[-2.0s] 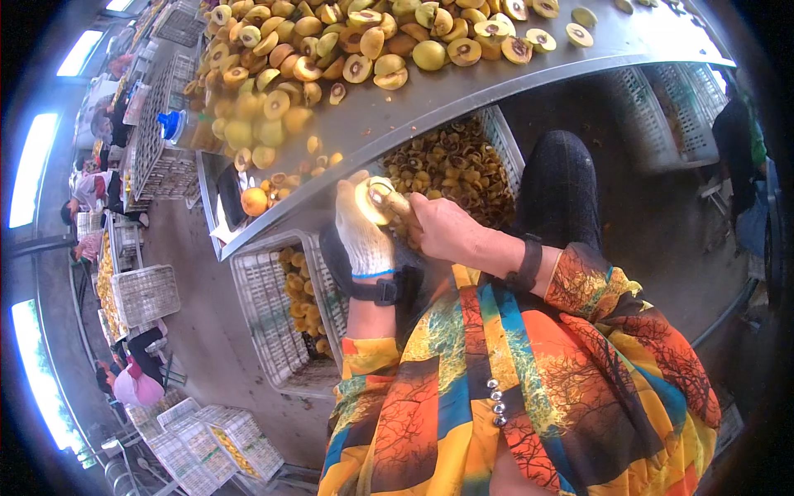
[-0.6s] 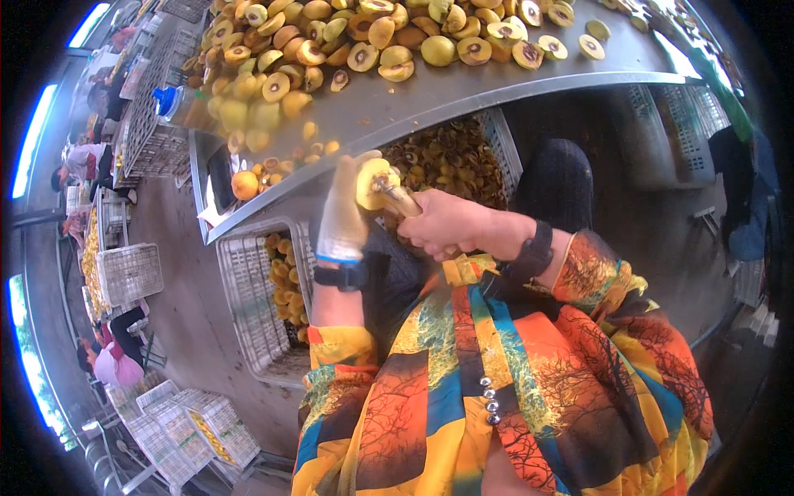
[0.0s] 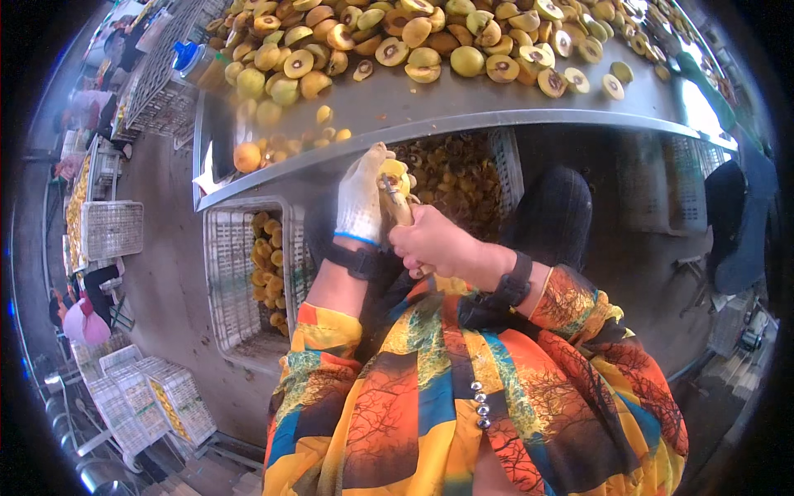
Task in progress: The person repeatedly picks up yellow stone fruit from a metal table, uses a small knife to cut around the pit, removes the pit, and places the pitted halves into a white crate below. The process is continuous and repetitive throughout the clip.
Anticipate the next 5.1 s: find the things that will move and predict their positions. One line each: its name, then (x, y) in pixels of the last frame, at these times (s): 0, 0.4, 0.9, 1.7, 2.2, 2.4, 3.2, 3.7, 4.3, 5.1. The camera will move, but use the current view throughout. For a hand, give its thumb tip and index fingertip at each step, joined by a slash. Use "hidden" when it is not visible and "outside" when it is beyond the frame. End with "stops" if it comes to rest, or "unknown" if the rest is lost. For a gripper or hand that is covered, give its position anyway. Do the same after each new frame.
wooden-handled pitting knife: (401, 208) (400, 207) (410, 210) (488, 170) (459, 114) (441, 131) (423, 189) (424, 186) hidden hidden
yellow peach half: (395, 177) (399, 174) (261, 218) hidden hidden hidden hidden hidden hidden hidden
yellow peach half: (423, 73) (423, 73) (423, 73) (435, 74) (420, 123) (406, 137) (421, 158) (412, 147) hidden hidden
left hand: (376, 148)/(390, 157) (383, 144)/(398, 153) (246, 193)/(253, 191) (443, 92)/(438, 73) (407, 120)/(408, 101) (368, 109)/(398, 115) (416, 113)/(427, 134) (377, 111)/(413, 127) (218, 250)/(225, 254) (331, 134)/(332, 130)
right hand: (392, 236)/(394, 234) (389, 237)/(395, 237) (413, 232)/(425, 222) (477, 186)/(489, 182) (435, 131)/(431, 128) (424, 150)/(450, 137) (429, 210)/(439, 202) (421, 219)/(425, 221) (471, 75)/(465, 56) (472, 72)/(473, 69)

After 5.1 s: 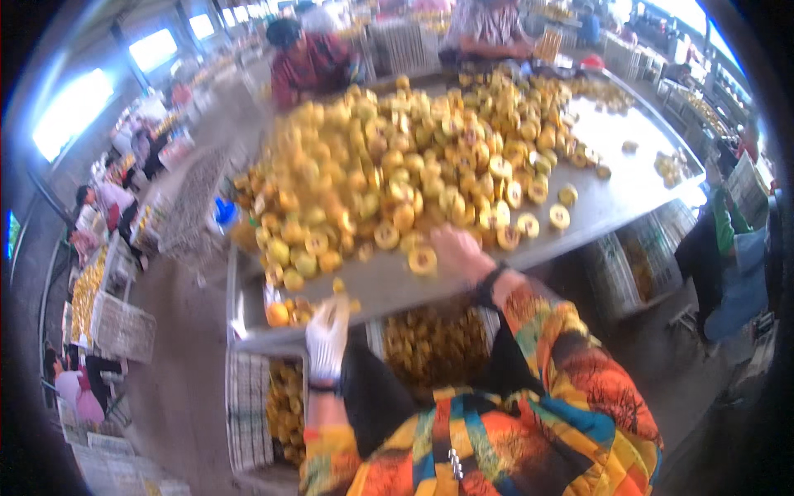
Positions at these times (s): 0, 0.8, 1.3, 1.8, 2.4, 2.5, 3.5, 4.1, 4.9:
wooden-handled pitting knife: hidden (484, 262) (440, 298) (425, 325) (417, 330) (417, 330) (410, 338) (402, 344) (431, 314)
yellow peach half: (422, 260) (434, 255) (424, 308) (396, 323) (414, 318) (415, 319) (411, 320) (401, 326) hidden
left hand: (341, 308)/(341, 304) (439, 270)/(436, 248) (396, 300)/(403, 290) (356, 297)/(381, 299) (386, 301)/(394, 298) (387, 301)/(395, 298) (385, 297)/(392, 296) (378, 294)/(390, 302) (249, 358)/(241, 362)
right hand: (441, 244)/(442, 241) (470, 274)/(476, 268) (420, 310)/(417, 300) (423, 342)/(435, 328) (419, 354)/(433, 345) (420, 355)/(433, 346) (412, 362)/(421, 349) (402, 362)/(403, 352) (455, 320)/(454, 316)

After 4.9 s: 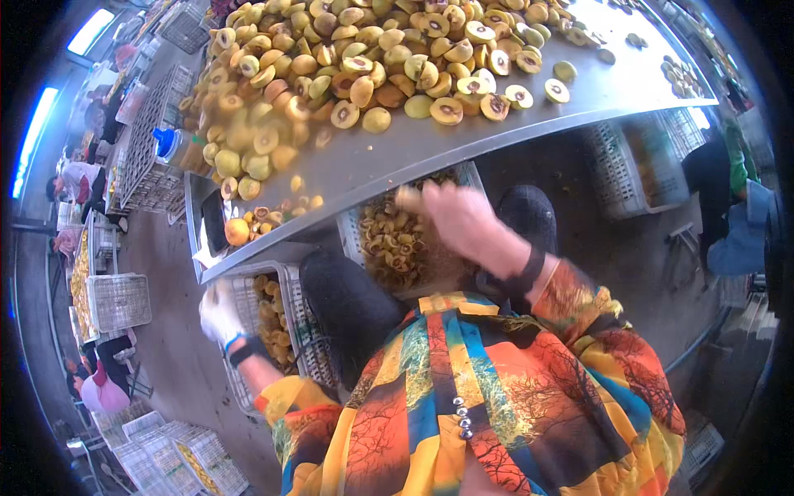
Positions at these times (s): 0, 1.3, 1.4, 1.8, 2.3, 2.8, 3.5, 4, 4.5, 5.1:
wooden-handled pitting knife: (411, 200) (395, 226) (395, 227) (391, 234) (386, 257) (377, 253) (365, 262) (464, 73) (403, 137) (387, 219)
yellow peach half: (447, 112) (366, 220) (368, 221) (373, 220) (377, 231) (367, 224) (299, 228) hidden hidden hidden
yellow peach half: (473, 86) (473, 86) (473, 86) (473, 86) (473, 86) (473, 86) (473, 86) (435, 111) (386, 149) (357, 212)
left hand: (221, 283)/(216, 290) (336, 209)/(352, 200) (334, 211)/(352, 201) (342, 215)/(352, 203) (360, 211)/(371, 209) (338, 203)/(357, 206) (275, 211)/(295, 212) (219, 354)/(223, 354) (322, 185)/(358, 177) (325, 188)/(362, 181)
right hand: (440, 205)/(438, 201) (397, 252)/(414, 235) (398, 250)/(413, 235) (397, 255)/(410, 244) (391, 277)/(399, 265) (376, 284)/(377, 277) (369, 285)/(377, 278) (460, 97)/(475, 80) (381, 169)/(401, 133) (389, 236)/(411, 232)

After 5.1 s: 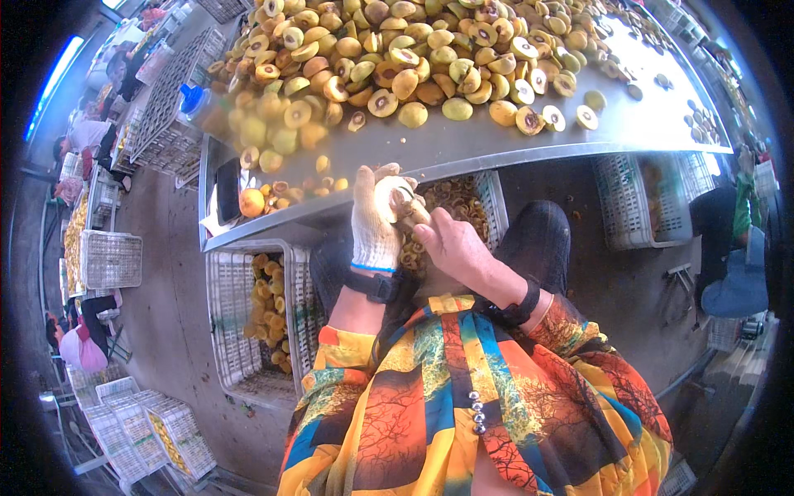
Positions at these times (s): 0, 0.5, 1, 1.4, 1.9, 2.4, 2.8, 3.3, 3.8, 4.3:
wooden-handled pitting knife: (416, 212) (413, 224) (405, 221) (409, 243) (405, 240) (400, 268) (481, 127) (506, 111) (478, 188) (438, 203)
yellow peach half: (393, 198) (395, 209) (391, 208) (401, 222) (404, 216) (296, 213) hidden hidden hidden hidden
yellow peach half: (530, 120) (530, 120) (530, 120) (530, 120) (530, 120) (530, 120) (530, 120) (503, 120) (402, 201) (398, 223)
left hand: (359, 170)/(397, 169) (363, 177)/(399, 181) (354, 177)/(394, 178) (382, 181)/(415, 201) (384, 182)/(403, 195) (269, 196)/(289, 191) (225, 319)/(224, 322) (280, 248)/(280, 242) (366, 175)/(399, 177) (356, 182)/(400, 190)
right hand: (416, 229)/(436, 228) (414, 240)/(433, 244) (406, 237)/(425, 242) (409, 253)/(424, 262) (405, 249)/(411, 271) (404, 293)/(407, 275) (503, 144)/(503, 138) (499, 137)/(514, 109) (455, 211)/(473, 182) (428, 224)/(442, 204)

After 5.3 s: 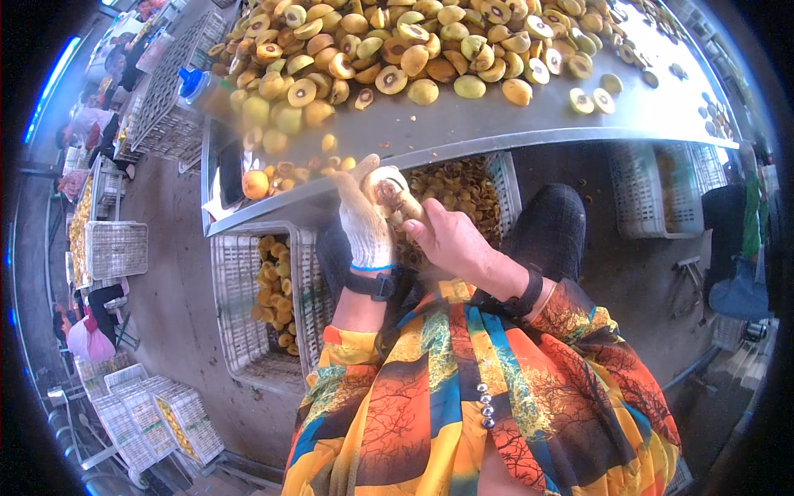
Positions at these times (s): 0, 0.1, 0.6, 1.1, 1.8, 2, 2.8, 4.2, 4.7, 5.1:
wooden-handled pitting knife: (408, 206) (409, 206) (411, 228) (400, 216) (418, 223) (423, 225) (457, 223) (424, 184) (413, 183) (403, 199)
yellow peach half: (385, 187) (387, 187) (396, 204) (392, 193) (350, 200) (347, 217) hidden hidden hidden hidden
yellow peach half: (391, 81) (391, 81) (391, 81) (391, 81) (391, 81) (391, 81) (389, 78) (412, 217) (382, 188) (384, 181)
left hand: (333, 176)/(374, 163) (336, 174)/(376, 162) (368, 154)/(408, 185) (361, 160)/(390, 170) (298, 166)/(354, 169) (305, 174)/(354, 194) (398, 91)/(379, 76) (383, 151)/(418, 170) (339, 171)/(371, 165) (346, 171)/(369, 160)
right hand: (406, 224)/(429, 220) (407, 224)/(430, 220) (406, 235)/(426, 241) (398, 225)/(406, 250) (435, 263)/(445, 245) (421, 241)/(441, 232) (458, 247)/(474, 235) (414, 213)/(412, 186) (404, 200)/(424, 201) (400, 216)/(421, 214)

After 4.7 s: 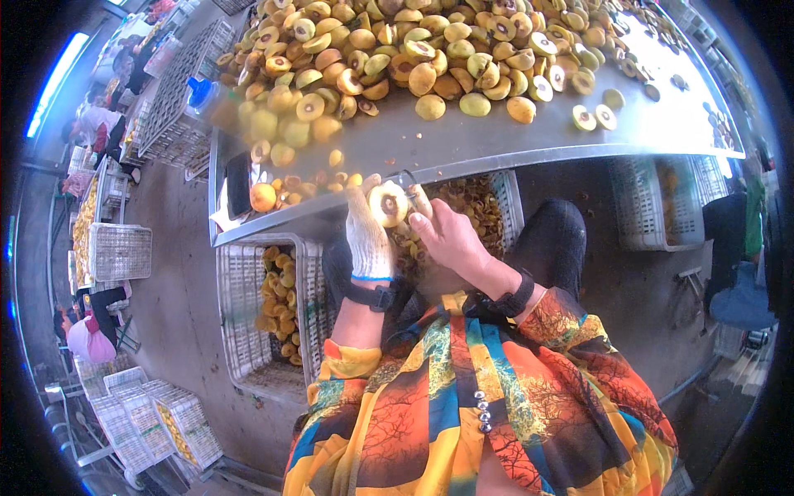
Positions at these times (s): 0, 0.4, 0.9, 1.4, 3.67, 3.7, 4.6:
wooden-handled pitting knife: (419, 201) (409, 216) (405, 235) (408, 237) (420, 213) (419, 216) (413, 236)
yellow peach half: (388, 205) (391, 198) (398, 215) (404, 210) hidden hidden hidden
left hand: (347, 187)/(378, 182) (354, 189)/(376, 177) (388, 188)/(403, 198) (389, 183)/(407, 190) (380, 175)/(400, 168) (380, 174)/(401, 170) (392, 173)/(408, 184)
right hand: (410, 217)/(429, 218) (406, 233)/(426, 231) (404, 251)/(421, 251) (404, 266)/(418, 267) (425, 245)/(437, 234) (426, 248)/(436, 236) (415, 269)/(418, 269)

